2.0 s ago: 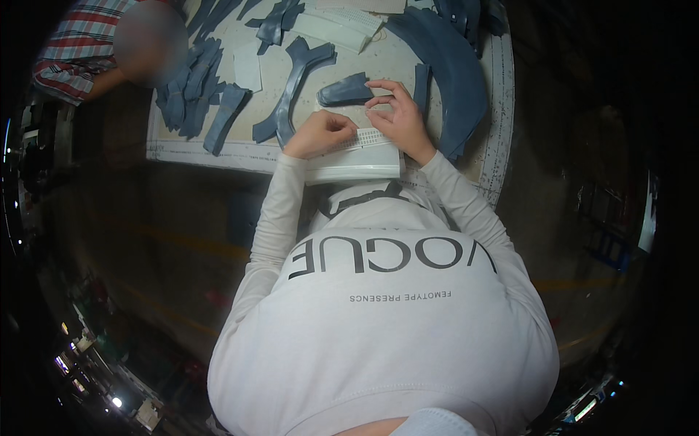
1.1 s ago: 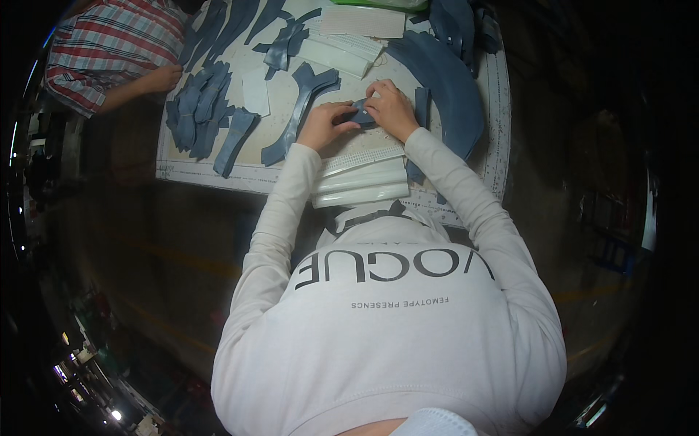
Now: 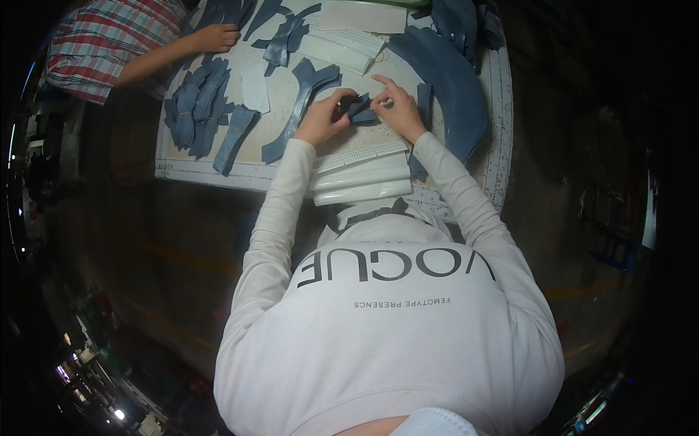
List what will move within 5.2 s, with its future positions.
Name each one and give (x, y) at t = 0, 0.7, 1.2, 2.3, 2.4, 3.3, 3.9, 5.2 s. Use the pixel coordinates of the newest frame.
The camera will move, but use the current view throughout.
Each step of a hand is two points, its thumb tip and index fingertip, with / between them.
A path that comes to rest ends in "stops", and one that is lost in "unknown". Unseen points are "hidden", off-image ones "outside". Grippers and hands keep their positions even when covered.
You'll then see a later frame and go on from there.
left hand: (349, 118)/(354, 100) (356, 119)/(354, 107) (358, 121)/(353, 107) (354, 118)/(352, 107) (352, 114)/(352, 103) (351, 111)/(351, 102) (354, 117)/(351, 108) (352, 134)/(343, 128)
right hand: (374, 106)/(372, 77) (378, 97)/(376, 77) (366, 109)/(364, 99) (372, 100)/(369, 82) (368, 105)/(366, 87) (367, 109)/(358, 71) (374, 101)/(358, 66) (376, 81)/(387, 53)

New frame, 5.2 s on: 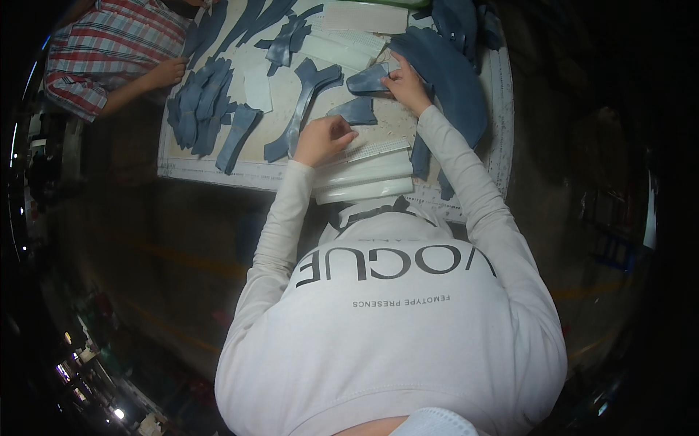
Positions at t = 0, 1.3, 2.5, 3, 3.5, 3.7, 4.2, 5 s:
left hand: (354, 136)/(345, 129) (351, 131)/(350, 134) (350, 134)/(351, 138) (350, 136)/(353, 139) stops
right hand: (378, 82)/(389, 53) (372, 126)/(368, 115) (375, 123)/(366, 98) (369, 131)/(355, 107) (370, 133)/(352, 110) (373, 130)/(363, 96) (366, 139)/(347, 113) (361, 137)/(369, 94)

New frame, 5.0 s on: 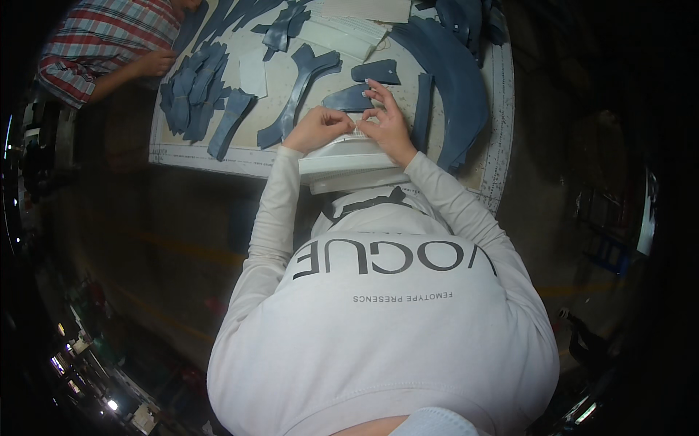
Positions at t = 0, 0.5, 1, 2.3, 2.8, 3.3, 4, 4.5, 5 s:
white sticker label sheet: (349, 155) (356, 151) (362, 148) stops
left hand: (348, 126)/(351, 131) (349, 130)/(353, 132) (358, 108)/(355, 92) stops
right hand: (358, 126)/(368, 82) (366, 111)/(380, 68) (370, 93)/(370, 90) (371, 96)/(368, 89) (367, 99)/(355, 83) (367, 101)/(361, 89) (367, 98)/(360, 78) (370, 89)/(362, 75) (364, 98)/(362, 91)

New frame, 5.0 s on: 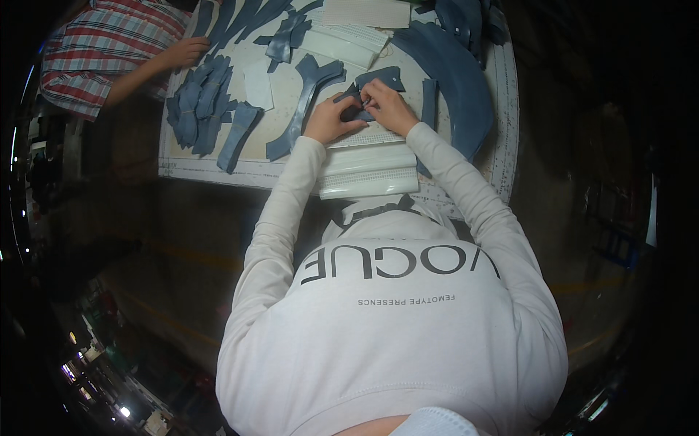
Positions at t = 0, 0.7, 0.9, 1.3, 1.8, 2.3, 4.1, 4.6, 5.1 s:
white sticker label sheet: (369, 153) (369, 153) (369, 153) (369, 153) (369, 153) (369, 153) (352, 148) (351, 149) (351, 156)
left hand: (362, 120)/(357, 104) (349, 113)/(356, 107) (353, 116)/(359, 108) (360, 119)/(362, 108) (355, 112)/(354, 102) (359, 120)/(355, 103) (334, 126)/(336, 125) (337, 127)/(339, 126) (347, 131)/(349, 132)
right hand: (369, 107)/(367, 99) (368, 106)/(368, 94) (368, 105)/(364, 95) (373, 99)/(373, 88) (372, 110)/(359, 78) (371, 98)/(356, 74) (361, 121)/(359, 113) (360, 122)/(362, 115) (358, 127)/(361, 120)

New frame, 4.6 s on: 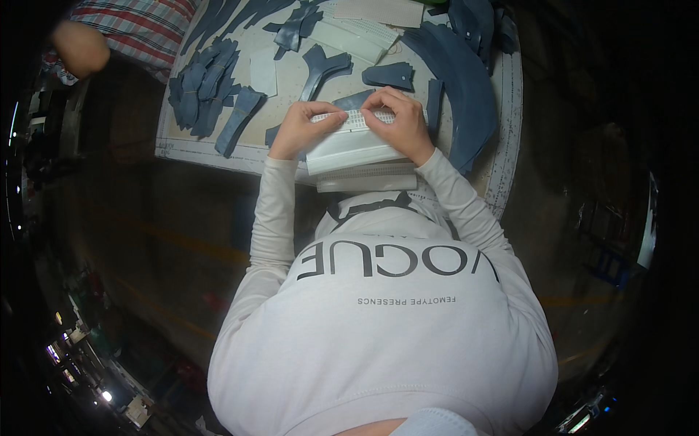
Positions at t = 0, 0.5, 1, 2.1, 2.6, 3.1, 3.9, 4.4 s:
stack of small blue leather pieces: (351, 101) (351, 101) (351, 101) (351, 101) (364, 104) (369, 102) (361, 102) (362, 100)
white sticker label sheet: (354, 142) (353, 148) (348, 153) (359, 159) (368, 164) stops
left hand: (342, 119)/(343, 118) (351, 124)/(353, 125) (344, 127)/(347, 129) (337, 147)/(340, 146) (364, 119)/(364, 101) (361, 115)/(362, 98) (361, 118)/(361, 100) (360, 112)/(359, 99)
right hand: (366, 116)/(368, 109) (363, 120)/(366, 113) (360, 125)/(350, 106) (385, 78)/(385, 71) (372, 104)/(372, 102) (376, 102)/(377, 100) (370, 105)/(367, 93) (379, 97)/(378, 91)

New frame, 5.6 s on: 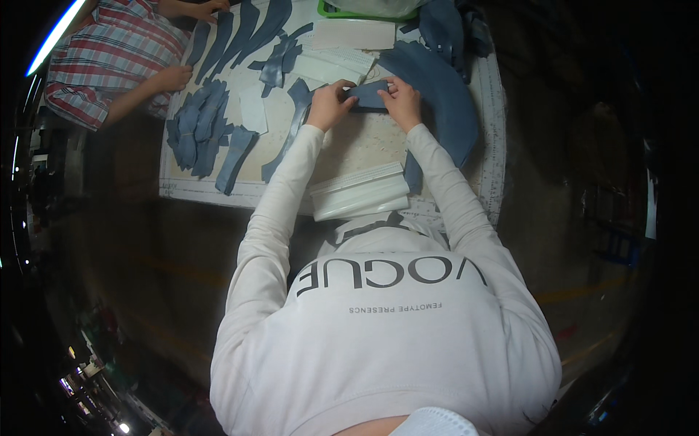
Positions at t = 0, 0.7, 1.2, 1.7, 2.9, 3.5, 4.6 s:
stack of small blue leather pieces: (368, 96) (366, 106) (353, 114) (351, 120) (344, 140) (231, 138) (237, 142)
rubber band: hidden hidden hidden (375, 69) (356, 133) hidden hidden
stack of narrow blue leather strips: (413, 169) (413, 169) (413, 169) (413, 169) (413, 169) (413, 169) (401, 120)
left hand: (354, 100)/(350, 89) (364, 121)/(354, 101) (360, 124)/(349, 107) (351, 134)/(344, 118) (356, 157)/(348, 142) (222, 149)/(215, 153) (388, 95)/(401, 95)
right hand: (377, 92)/(382, 83) (393, 83)/(378, 83) (373, 77)/(372, 72) (379, 72)/(379, 69) (347, 144)/(339, 120) (412, 89)/(410, 87) (387, 94)/(398, 65)

